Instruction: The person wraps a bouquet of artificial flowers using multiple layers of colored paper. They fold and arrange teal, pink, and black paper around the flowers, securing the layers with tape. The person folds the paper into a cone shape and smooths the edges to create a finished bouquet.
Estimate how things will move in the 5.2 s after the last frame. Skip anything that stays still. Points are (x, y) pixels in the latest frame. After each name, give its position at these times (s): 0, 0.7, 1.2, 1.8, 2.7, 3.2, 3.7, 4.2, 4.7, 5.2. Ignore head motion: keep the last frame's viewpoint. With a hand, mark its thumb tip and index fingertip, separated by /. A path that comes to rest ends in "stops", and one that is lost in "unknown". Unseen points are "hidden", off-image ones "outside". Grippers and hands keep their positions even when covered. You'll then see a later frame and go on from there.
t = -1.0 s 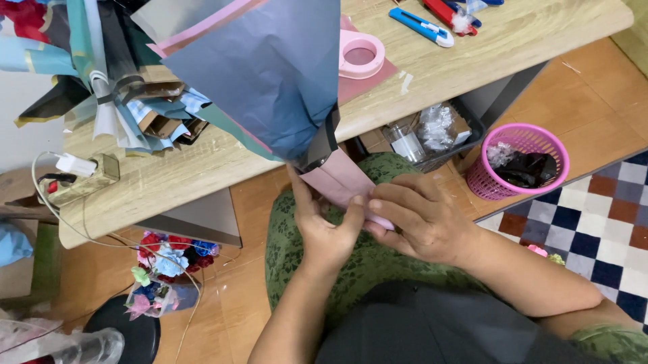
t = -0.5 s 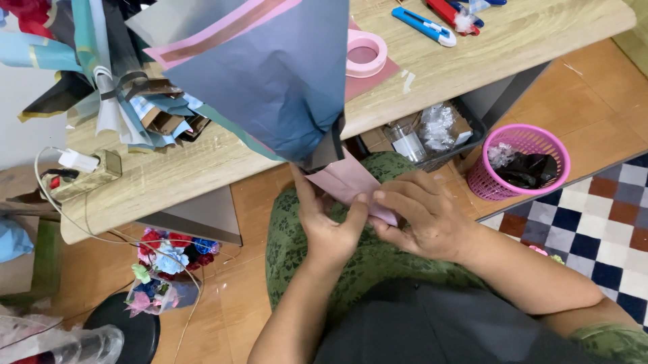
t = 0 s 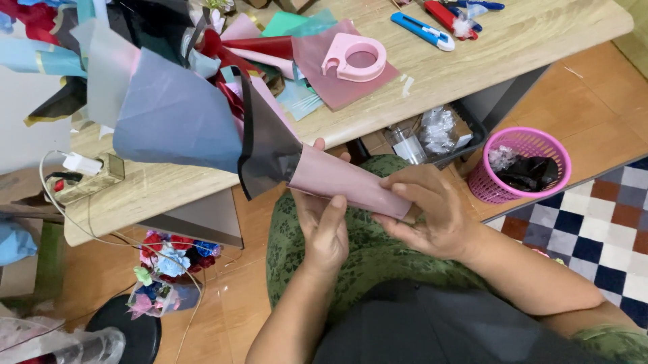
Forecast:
paper-wrapped artificial flower bouquet: (228, 136) (228, 190) (244, 167) (262, 142) (265, 137) (236, 191) (231, 206) (219, 225) (200, 147) (297, 71)
left hand: (345, 195)/(297, 153) (350, 202)/(303, 157) (361, 203)/(332, 169) (359, 203)/(327, 168) (362, 201)/(326, 166) (352, 199)/(309, 154) (357, 200)/(303, 161) (347, 193)/(306, 162) (328, 191)/(283, 157) (338, 180)/(303, 153)
right hand: (377, 215)/(391, 181) (378, 214)/(385, 186) (378, 218)/(379, 204) (368, 219)/(374, 207) (373, 216)/(384, 204) (377, 208)/(386, 186) (380, 204)/(381, 197) (428, 241)/(449, 191) (376, 202)/(380, 186) (376, 234)/(380, 190)

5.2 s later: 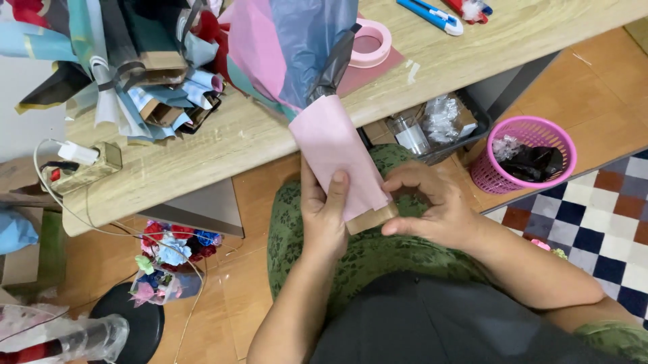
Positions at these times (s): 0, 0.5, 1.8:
paper-wrapped artificial flower bouquet: (299, 56) (319, 54) (343, 52)
left hand: (342, 171)/(305, 143) (351, 178)/(310, 138) (348, 189)/(326, 143)
right hand: (380, 227)/(385, 182) (385, 216)/(383, 196) (387, 232)/(389, 199)

